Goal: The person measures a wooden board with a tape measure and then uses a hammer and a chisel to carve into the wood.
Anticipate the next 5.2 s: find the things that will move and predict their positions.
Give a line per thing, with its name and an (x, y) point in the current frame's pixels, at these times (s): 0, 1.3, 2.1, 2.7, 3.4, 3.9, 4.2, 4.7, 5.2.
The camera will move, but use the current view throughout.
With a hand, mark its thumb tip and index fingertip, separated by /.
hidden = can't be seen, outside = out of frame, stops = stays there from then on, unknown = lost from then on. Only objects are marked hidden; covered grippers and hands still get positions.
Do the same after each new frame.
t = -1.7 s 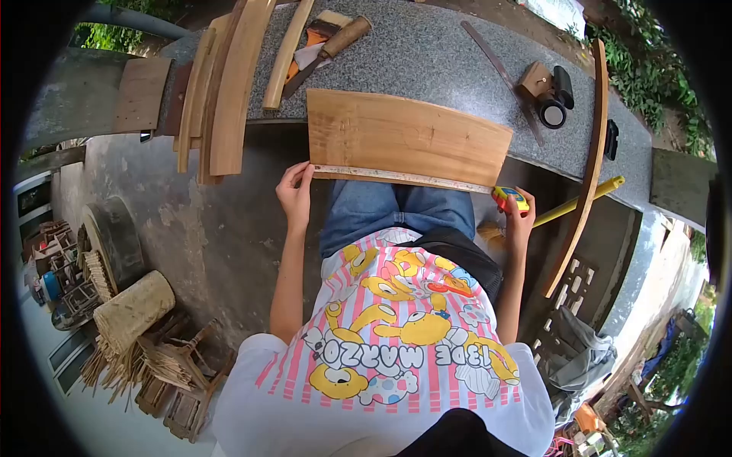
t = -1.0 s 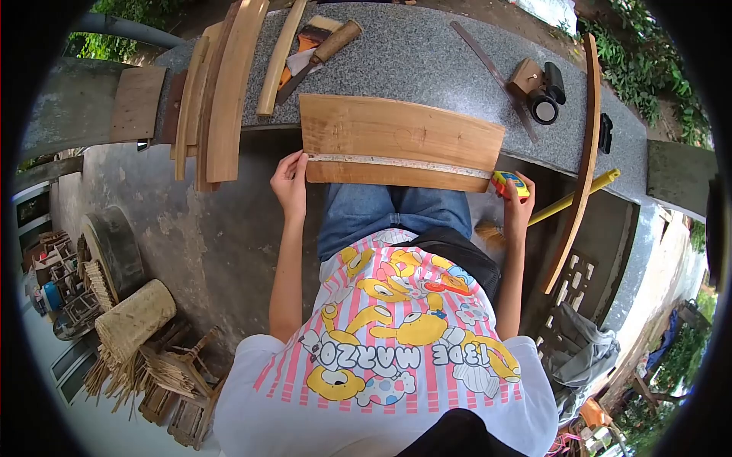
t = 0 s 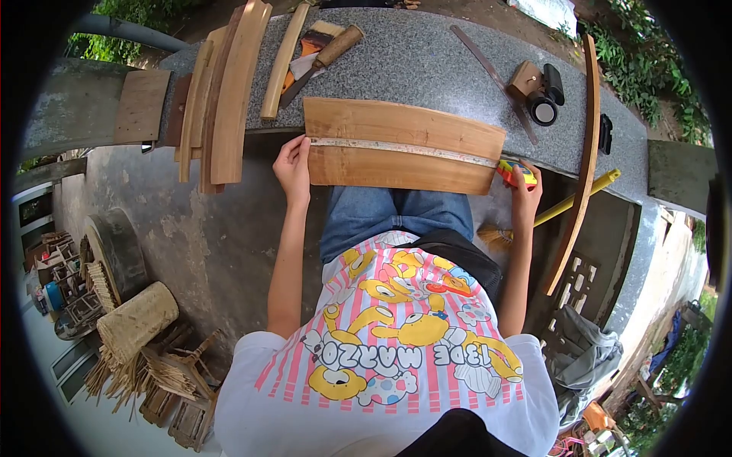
yellow and red tape measure: (516, 174) (521, 173) (490, 223) (483, 217) (483, 215) (481, 220) (422, 203) (311, 198) (310, 211)
left hand: (307, 141)/(305, 136) (303, 121)/(303, 119) (503, 126)/(500, 119) (509, 136)/(505, 131) (506, 137)/(503, 134) (494, 125)/(491, 120) (418, 84)/(416, 77) (311, 101)/(309, 98) (314, 98)/(312, 94)
right hand: (515, 167)/(519, 161) (523, 165)/(527, 161) (478, 230)/(486, 212) (474, 224)/(475, 209) (474, 220)/(473, 207) (472, 227)/(477, 213) (410, 220)/(424, 202) (298, 211)/(311, 196) (301, 223)/(313, 205)

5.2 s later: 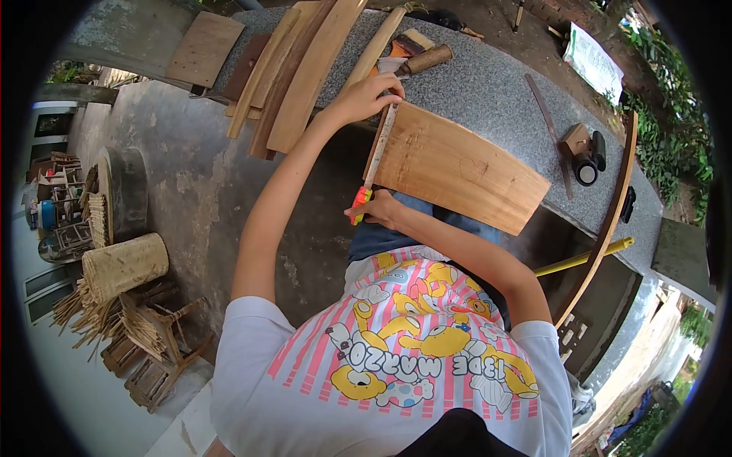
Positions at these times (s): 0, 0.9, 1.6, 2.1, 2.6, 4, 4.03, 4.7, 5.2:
wide wooden board: (462, 166) (462, 166) (462, 166) (462, 166) (462, 166) (463, 184) (462, 186) (481, 181) (475, 180)
yellow and red tape measure: (360, 205) (361, 202) (549, 224) (552, 223) (547, 224) (569, 223) (569, 226) (604, 250) (588, 244)
left hand: (401, 99)/(399, 95) (400, 99)/(399, 94) (357, 137)/(358, 133) (376, 136)/(374, 132) (403, 150)/(401, 143) (379, 125)/(380, 128) (377, 130)/(379, 133) (363, 154)/(367, 135) (369, 160)/(374, 148)
right hand: (345, 214)/(357, 201) (345, 204)/(357, 197) (543, 230)/(552, 216) (545, 230)/(555, 215) (533, 236)/(556, 205) (574, 230)/(564, 204) (576, 234)/(564, 209) (614, 271)/(606, 229) (594, 262)/(588, 223)

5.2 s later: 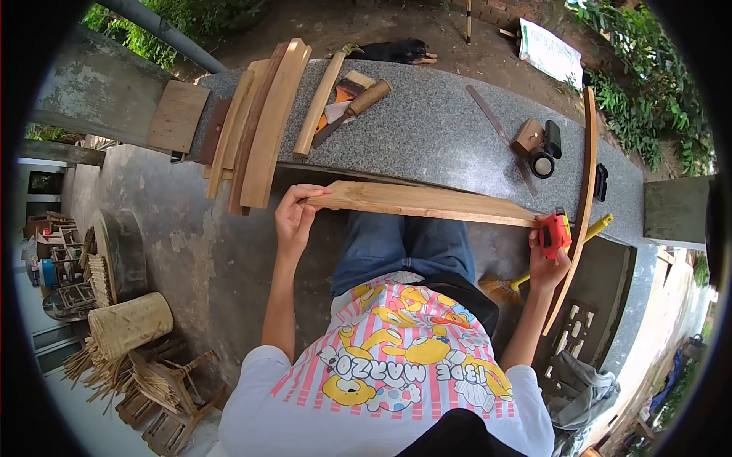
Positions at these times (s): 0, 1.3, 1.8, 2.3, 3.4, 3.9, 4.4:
wide wooden board: (421, 202) (424, 198) (426, 189) (426, 185) stops
yellow and red tape measure: (554, 234) (514, 245) (518, 240) (517, 236) (509, 239) (456, 241) (554, 227)
left hand: (314, 205)/(320, 193) (340, 222)/(329, 202) (341, 209)/(332, 193) (346, 205)/(339, 190) (334, 195)/(327, 183) (427, 242)/(427, 234) (312, 181)/(314, 181)
right hand: (561, 250)/(551, 214) (518, 254)/(514, 231) (523, 249)/(518, 225) (520, 244)/(518, 221) (517, 248)/(505, 225) (446, 264)/(448, 227) (556, 223)/(552, 218)

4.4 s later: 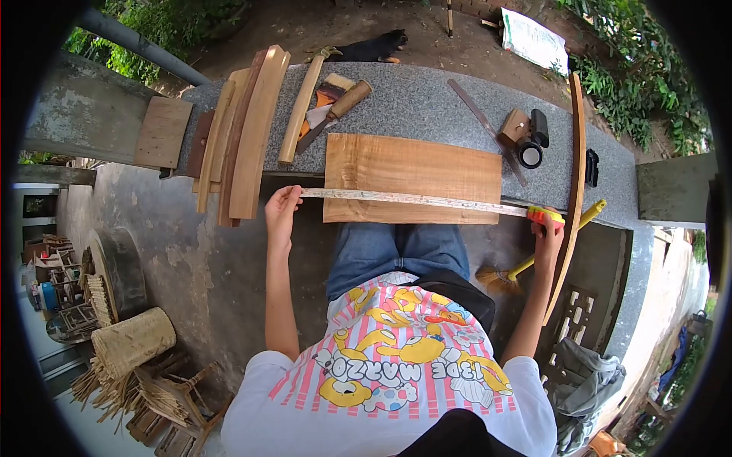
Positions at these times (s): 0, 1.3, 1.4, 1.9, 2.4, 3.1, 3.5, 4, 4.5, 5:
yellow and red tape measure: (546, 218) (514, 216) (513, 215) (519, 216) (517, 217) (517, 216) (518, 207) (520, 199) stops
left hand: (297, 188)/(300, 188) (325, 200)/(324, 199) (325, 200)/(324, 199) (324, 198)/(322, 198) (324, 199)/(323, 197) (323, 198)/(322, 196) (322, 181)/(322, 183) (318, 168)/(319, 173) (325, 168)/(321, 173) (325, 170)/(322, 173)
right hand: (548, 213)/(544, 208) (516, 214)/(515, 209) (515, 215)/(513, 208) (523, 216)/(520, 209) (520, 215)/(518, 209) (520, 215)/(518, 209) (523, 205)/(519, 204) (523, 196)/(522, 194) stops

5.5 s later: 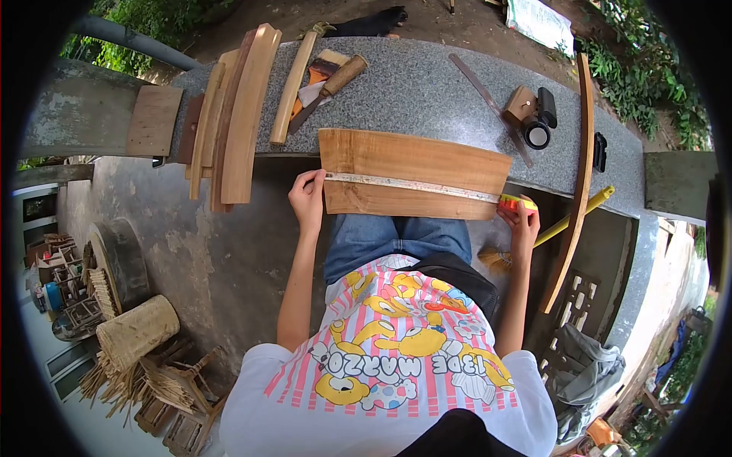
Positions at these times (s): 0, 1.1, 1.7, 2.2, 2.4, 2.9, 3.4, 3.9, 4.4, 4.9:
yellow and red tape measure: (517, 206) (521, 184) (527, 182) (526, 184) (529, 197) (490, 253) (481, 245) (481, 248) (484, 241) (479, 239)
left hand: (321, 173)/(320, 172) (319, 142)/(317, 143) (320, 143)/(319, 144) (319, 143)/(318, 144) (312, 140)/(311, 140) (487, 122)/(481, 116) (520, 165)/(514, 155) (515, 160)/(508, 153) (512, 162)/(506, 156) (480, 129)/(474, 126)
right hand: (521, 202)/(519, 195) (518, 186)/(527, 174) (521, 183)/(532, 173) (522, 183)/(532, 173) (525, 197)/(536, 186) (478, 261)/(488, 245) (477, 250)/(478, 231) (479, 250)/(477, 235) (482, 242)/(481, 229) (478, 237)/(475, 223)

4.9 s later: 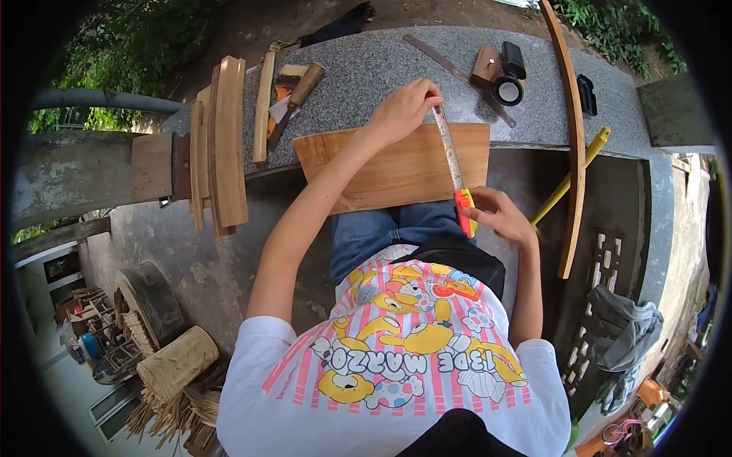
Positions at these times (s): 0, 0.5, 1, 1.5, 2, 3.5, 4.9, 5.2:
yellow and red tape measure: (465, 211) (316, 230) (316, 237) (317, 236) (317, 239) (392, 205) (502, 166) (501, 167)
left hand: (439, 99)/(433, 97) (293, 135)/(293, 133) (294, 139)/(291, 138) (298, 139)/(295, 137) (298, 139)/(296, 138) (284, 162)/(284, 160) (304, 181)/(305, 180) (302, 183)/(301, 183)
right hand: (464, 209)/(462, 196) (312, 229)/(319, 224) (314, 235)/(318, 233) (316, 233)/(319, 231) (315, 237)/(317, 232) (391, 212)/(396, 198) (498, 171)/(505, 155) (498, 172)/(506, 155)

